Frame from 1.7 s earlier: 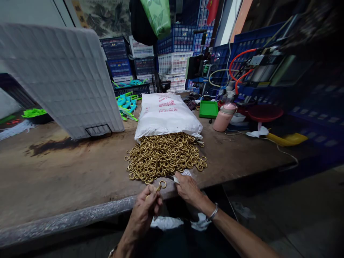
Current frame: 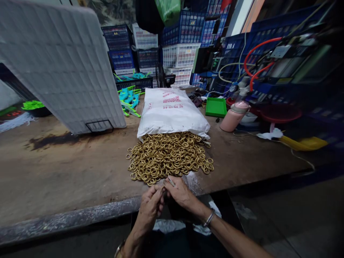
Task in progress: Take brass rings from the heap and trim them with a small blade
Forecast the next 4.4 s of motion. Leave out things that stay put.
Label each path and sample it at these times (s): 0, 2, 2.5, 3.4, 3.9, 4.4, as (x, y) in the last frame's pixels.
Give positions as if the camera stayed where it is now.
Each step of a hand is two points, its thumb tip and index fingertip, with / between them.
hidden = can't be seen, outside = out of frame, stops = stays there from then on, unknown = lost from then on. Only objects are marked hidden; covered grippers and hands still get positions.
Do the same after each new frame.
small blade with white handle: (170, 181) (152, 172) (170, 189) (179, 185) (172, 193) (170, 194)
brass ring: hidden hidden (162, 189) (170, 193) (167, 194) (167, 195)
left hand: (163, 187)/(164, 194) (179, 215)/(180, 221) (165, 188)/(165, 188) (170, 193)/(171, 200) (169, 192)/(168, 197) (169, 196)/(169, 202)
right hand: (165, 181)/(168, 190) (161, 174)/(155, 171) (169, 189)/(165, 187) (172, 184)/(172, 193) (180, 200)/(173, 196) (180, 198)/(173, 194)

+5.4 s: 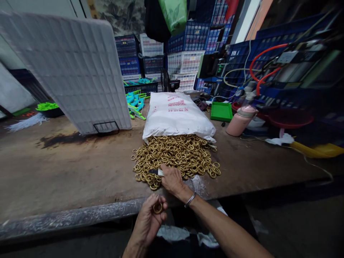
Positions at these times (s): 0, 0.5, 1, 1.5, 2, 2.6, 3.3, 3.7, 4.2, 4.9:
small blade with white handle: (158, 172) (174, 171) (181, 176) (182, 176) (183, 179) (181, 181) (176, 190) (177, 182) (154, 169) (168, 168)
brass ring: hidden (168, 179) (173, 183) (170, 183) (172, 186) (174, 188) (171, 187) (170, 194) (158, 196) hidden
handful of brass rings: hidden hidden hidden hidden hidden hidden hidden hidden (155, 214) (153, 204)
left hand: (159, 195)/(160, 198) (164, 183)/(162, 181) unknown
right hand: (165, 175)/(162, 172) (171, 171)/(170, 175) (174, 176)/(175, 182) (174, 182)/(177, 186) (175, 183)/(176, 187) (175, 181)/(178, 187) (184, 198)/(176, 194) (184, 190)/(178, 185) (161, 171)/(156, 164) (162, 171)/(163, 173)

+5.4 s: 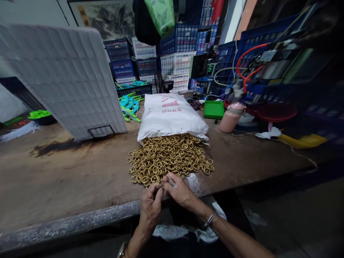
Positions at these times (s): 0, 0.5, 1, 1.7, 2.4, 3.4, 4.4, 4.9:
small blade with white handle: (170, 181) (173, 178) (166, 188) (169, 180) (153, 172) (168, 180) (165, 188) (165, 182)
handful of brass rings: hidden hidden hidden (158, 214) (147, 207) hidden hidden (153, 209)
brass ring: (162, 185) (166, 186) (161, 186) (164, 192) hidden hidden hidden hidden
brass ring: hidden hidden hidden hidden hidden (161, 183) (159, 186) (158, 193)
left hand: (164, 187)/(165, 190) (166, 184)/(168, 192) (163, 183)/(163, 188) (162, 192)/(163, 200) (149, 192)/(152, 194) (163, 186)/(165, 188) (162, 184)/(161, 190) (157, 192)/(158, 198)
right hand: (162, 182)/(166, 186) (167, 178)/(169, 188) (173, 193)/(167, 190) (174, 186)/(169, 182) (160, 173)/(156, 168) (163, 180)/(167, 186) (172, 193)/(167, 187) (173, 187)/(167, 183)

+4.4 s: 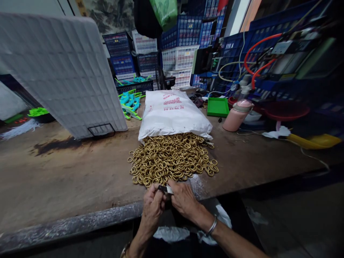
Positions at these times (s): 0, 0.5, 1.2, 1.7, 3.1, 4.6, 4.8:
small blade with white handle: (167, 189) (166, 183) (162, 180) (168, 185) (166, 190) (170, 177) (171, 178)
handful of brass rings: hidden (154, 214) (146, 207) (149, 199) hidden (146, 198) (150, 199)
brass ring: (161, 188) (159, 196) hidden hidden hidden hidden hidden
left hand: (163, 186)/(162, 192) (158, 196)/(160, 201) (148, 191)/(151, 193) (159, 190)/(159, 192) (163, 190)/(162, 197) (156, 187)/(155, 182) (161, 190)/(160, 183)
right hand: (174, 195)/(168, 189) (175, 189)/(168, 184) (165, 184)/(160, 180) (161, 184)/(164, 190) (176, 194)/(169, 189) (165, 182)/(165, 184) (166, 187)/(166, 188)

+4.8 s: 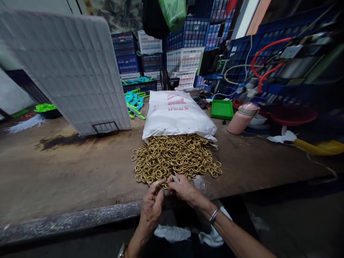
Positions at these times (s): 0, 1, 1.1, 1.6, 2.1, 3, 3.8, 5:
small blade with white handle: (175, 178) (177, 180) (179, 181) (171, 191) (166, 183) (163, 175) (174, 181) (169, 191)
handful of brass rings: (154, 198) hidden hidden hidden hidden (150, 207) hidden hidden
brass ring: (166, 186) (169, 190) (169, 190) (164, 192) (163, 196) hidden hidden hidden
brass ring: hidden hidden hidden hidden hidden (162, 183) (166, 190) (158, 189)
left hand: (166, 189)/(165, 182) (168, 191)/(171, 196) (168, 192)/(170, 197) (169, 191)/(168, 199) (163, 199)/(164, 203) (152, 189)/(154, 194) (165, 188)/(166, 190) (164, 190)/(163, 194)
right hand: (170, 186)/(170, 187) (171, 182)/(172, 193) (171, 183)/(172, 195) (179, 198)/(172, 195) (175, 187)/(170, 185) (164, 178)/(164, 179) (166, 183)/(168, 191) (177, 200)/(170, 191)

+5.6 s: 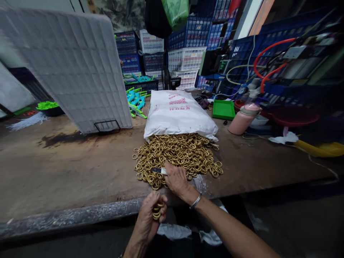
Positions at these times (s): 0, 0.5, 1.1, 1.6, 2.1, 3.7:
small blade with white handle: (161, 171) (160, 171) (176, 176) (187, 183) (194, 187) (211, 174)
handful of brass rings: (157, 211) (157, 206) (159, 193) (170, 199) hidden hidden
brass ring: hidden hidden (169, 185) (179, 190) (187, 194) hidden
left hand: (160, 192)/(162, 198) (162, 190)/(161, 193) (167, 186)/(169, 180) (179, 191)/(182, 195) (189, 193)/(188, 202) (195, 212)/(194, 218)
right hand: (168, 174)/(166, 170) (168, 173)/(165, 171) (172, 184)/(173, 187) (180, 185)/(182, 193) (189, 189)/(190, 195) (218, 179)/(215, 176)

